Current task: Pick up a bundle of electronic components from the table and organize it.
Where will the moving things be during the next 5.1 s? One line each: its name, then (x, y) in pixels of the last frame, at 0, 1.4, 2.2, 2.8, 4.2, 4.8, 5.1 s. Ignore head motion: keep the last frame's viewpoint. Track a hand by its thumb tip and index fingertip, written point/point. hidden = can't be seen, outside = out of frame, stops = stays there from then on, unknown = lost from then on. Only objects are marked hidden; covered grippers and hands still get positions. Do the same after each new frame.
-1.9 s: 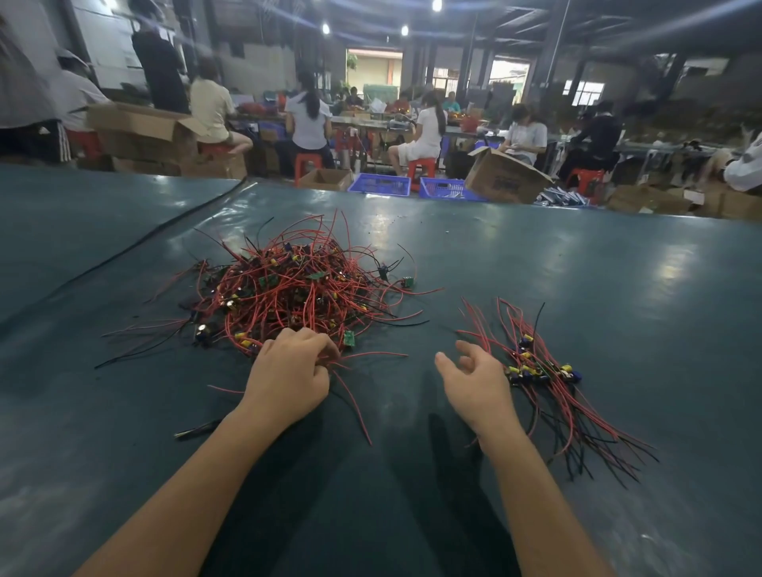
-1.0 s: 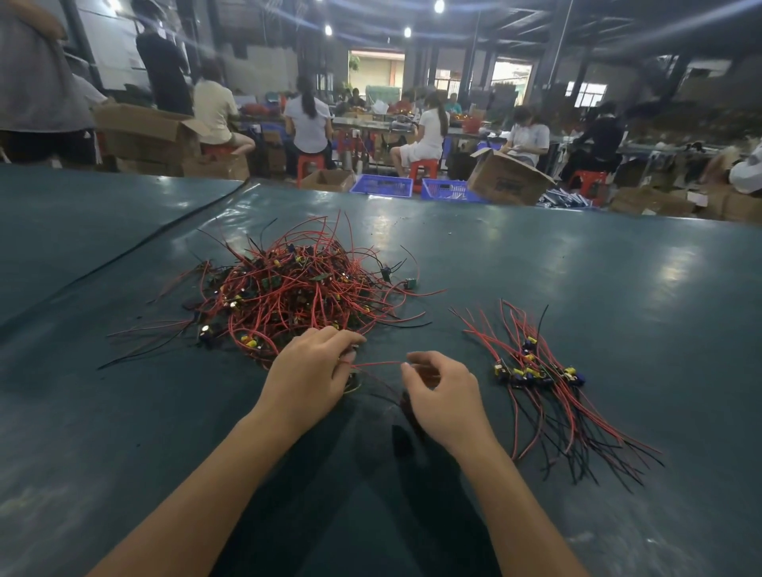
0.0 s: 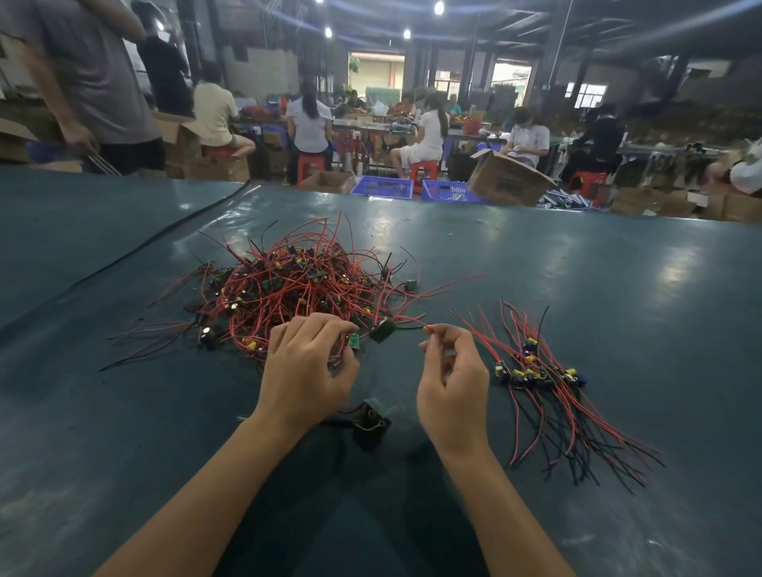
small circuit board with red and black wires: (382, 331) (374, 359) (391, 357) (398, 370) (381, 370) (371, 369) (374, 362)
left hand: (348, 348)/(351, 336) (368, 330)/(389, 332) (395, 345)/(393, 378) (406, 355)/(390, 391) (391, 357)/(360, 392) (386, 330)/(401, 376) (379, 325)/(398, 370)
right hand: (432, 336)/(423, 335) (384, 345)/(372, 354) (391, 344)/(381, 350) (471, 334)/(462, 333) (416, 339)/(403, 353) (373, 345)/(360, 371) (377, 347)/(365, 358)

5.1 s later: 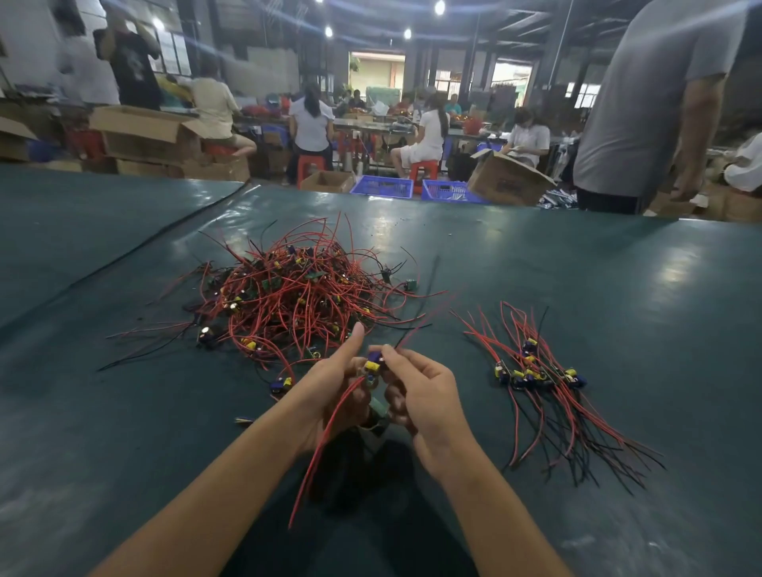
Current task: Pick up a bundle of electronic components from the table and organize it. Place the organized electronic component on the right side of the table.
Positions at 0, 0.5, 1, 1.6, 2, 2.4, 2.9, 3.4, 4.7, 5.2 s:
small circuit board with red and black wires: (373, 363) (388, 348) (389, 357) (396, 365) (375, 358) (401, 355) (524, 369) stops
small circuit board with thick black cable: (376, 416) (376, 416) (376, 416) (376, 416) (376, 416) (376, 416) (375, 421) (390, 385) (406, 354) (403, 366)
left hand: (378, 326)/(397, 371) (388, 333)/(390, 387) (392, 341)/(381, 394) (400, 347)/(392, 404) (383, 339)/(373, 386) (367, 323)/(387, 386) (374, 400)/(385, 390) (375, 384)/(392, 359) (381, 345)/(390, 355) (394, 370)/(389, 353)
right hand: (376, 348)/(364, 359) (388, 339)/(375, 335) (454, 336)/(443, 334) (445, 326)/(410, 343) (414, 322)/(392, 380) (423, 332)/(402, 380) (510, 338)/(484, 335) (441, 337)/(427, 344) (399, 343)/(395, 350) (401, 352)/(403, 354)

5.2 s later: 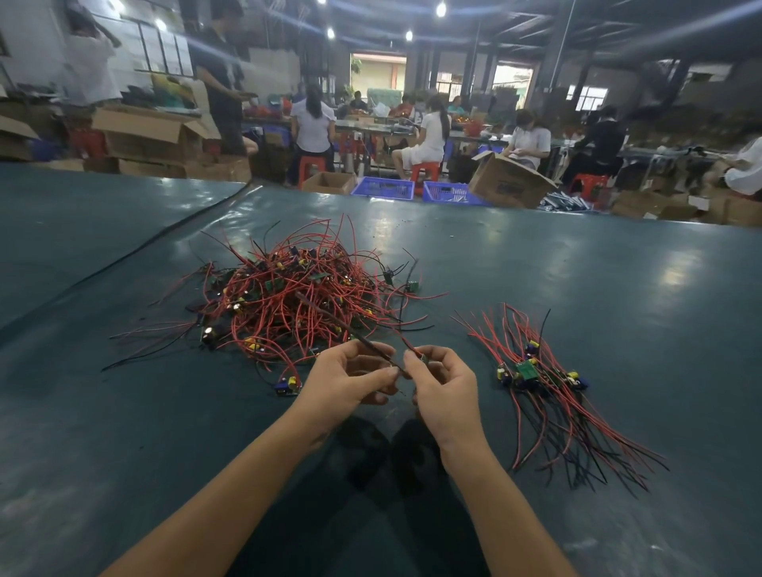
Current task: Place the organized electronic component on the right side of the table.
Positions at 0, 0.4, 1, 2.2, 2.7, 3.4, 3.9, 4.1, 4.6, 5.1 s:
small circuit board with thick black cable: (407, 366) (404, 369) (408, 365) (398, 360) (386, 362) (381, 366) (367, 342) (361, 344) (376, 376) (384, 368)
left hand: (397, 370)/(393, 354) (390, 369)/(399, 360) (390, 376)/(401, 356) (408, 356)/(413, 370) (389, 357)/(395, 381) (391, 362)/(387, 384) (369, 332)/(384, 340) (354, 322)/(379, 344) (386, 349)/(384, 389) (407, 373)/(418, 388)
right hand: (405, 353)/(406, 355) (411, 349)/(409, 352) (411, 343)/(409, 355) (399, 350)/(398, 349) (400, 347)/(399, 354) (397, 349)/(387, 373) (486, 318)/(445, 327) (508, 333)/(428, 331) (397, 347)/(388, 372) (406, 341)/(402, 371)

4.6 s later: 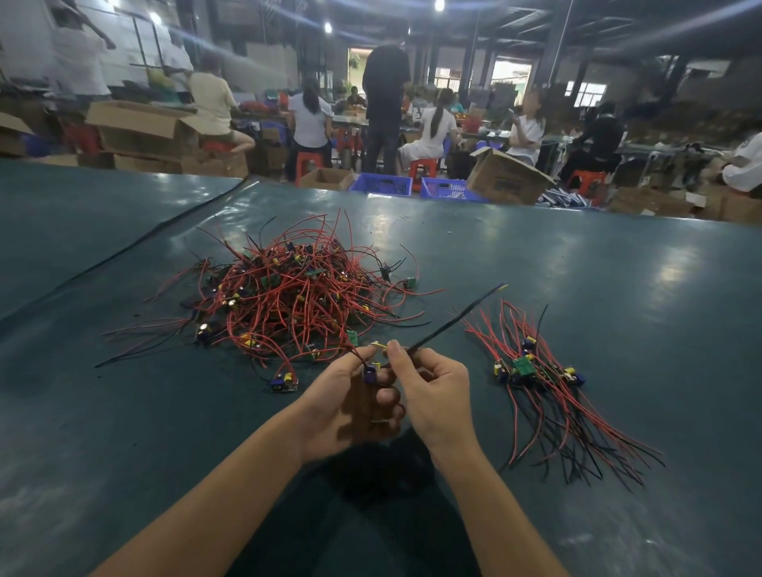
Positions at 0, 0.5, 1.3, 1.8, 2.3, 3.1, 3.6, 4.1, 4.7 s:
small circuit board with thick black cable: (371, 371) (380, 363) (385, 347) (388, 345) (380, 346) (388, 355) (381, 354) (379, 357) (372, 359)
left hand: (382, 345)/(380, 385) (403, 368)/(414, 383) (371, 325)/(388, 371) (384, 335)/(397, 358) (376, 328)/(391, 362) (384, 337)/(394, 367) (376, 332)/(385, 364) (374, 336)/(387, 368) (380, 350)/(387, 368)
right hand: (393, 342)/(385, 367) (402, 336)/(398, 367) (411, 331)/(412, 348) (413, 337)/(423, 334) (417, 334)/(420, 335) (397, 342)/(404, 338) (401, 348)/(411, 325) (396, 357)/(395, 355) (396, 359)/(395, 355)

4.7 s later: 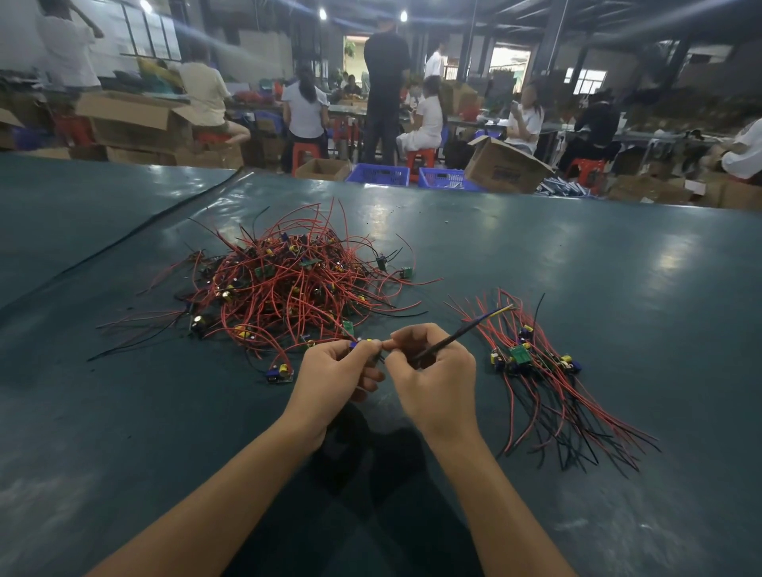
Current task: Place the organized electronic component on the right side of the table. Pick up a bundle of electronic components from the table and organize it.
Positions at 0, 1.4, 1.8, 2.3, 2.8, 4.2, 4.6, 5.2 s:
small circuit board with thick black cable: (367, 349) (355, 343) (343, 337) (356, 339) (353, 335) (449, 316) (501, 329) (501, 330)
small blue component with red and black wires: (279, 372) (279, 372) (279, 372) (279, 372) (279, 372) (279, 372) (293, 362) (313, 348)
left hand: (374, 340)/(382, 358) (368, 322)/(366, 346) (355, 316)/(352, 335) (370, 325)/(365, 344) (366, 320)/(364, 336) (353, 325)/(372, 339) (324, 339)/(324, 320) (313, 327)/(309, 343)
right hand: (391, 349)/(390, 345) (494, 318)/(482, 324) (482, 305)/(461, 320) (483, 314)/(463, 319) (519, 316)/(499, 317) (468, 314)/(441, 340) (474, 320)/(473, 316) (427, 333)/(427, 327)

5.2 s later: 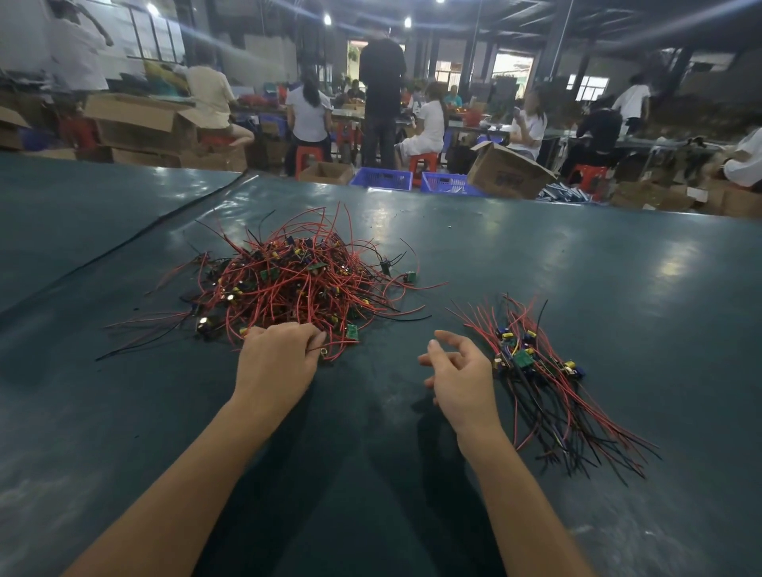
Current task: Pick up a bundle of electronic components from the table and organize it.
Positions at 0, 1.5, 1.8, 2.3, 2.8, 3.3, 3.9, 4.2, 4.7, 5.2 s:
small blue component with red and black wires: (319, 351) (389, 361) (387, 357) (389, 352) (388, 344) (382, 343) (368, 330) (358, 317) (336, 309) (386, 369)
left hand: (319, 330)/(314, 346) (394, 349)/(373, 345) (360, 326)/(370, 341) (390, 336)/(401, 361) (395, 349)/(404, 347) (389, 349)/(395, 344) (374, 336)/(376, 330) (355, 320)/(360, 327) (329, 299)/(352, 311) (402, 352)/(404, 339)
right hand: (431, 338)/(432, 331) (387, 351)/(393, 350) (399, 344)/(400, 346) (392, 341)/(389, 350) (422, 329)/(418, 343) (411, 329)/(401, 347) (468, 319)/(443, 325) (462, 326)/(428, 333) (491, 316)/(416, 329) (383, 340)/(371, 363)

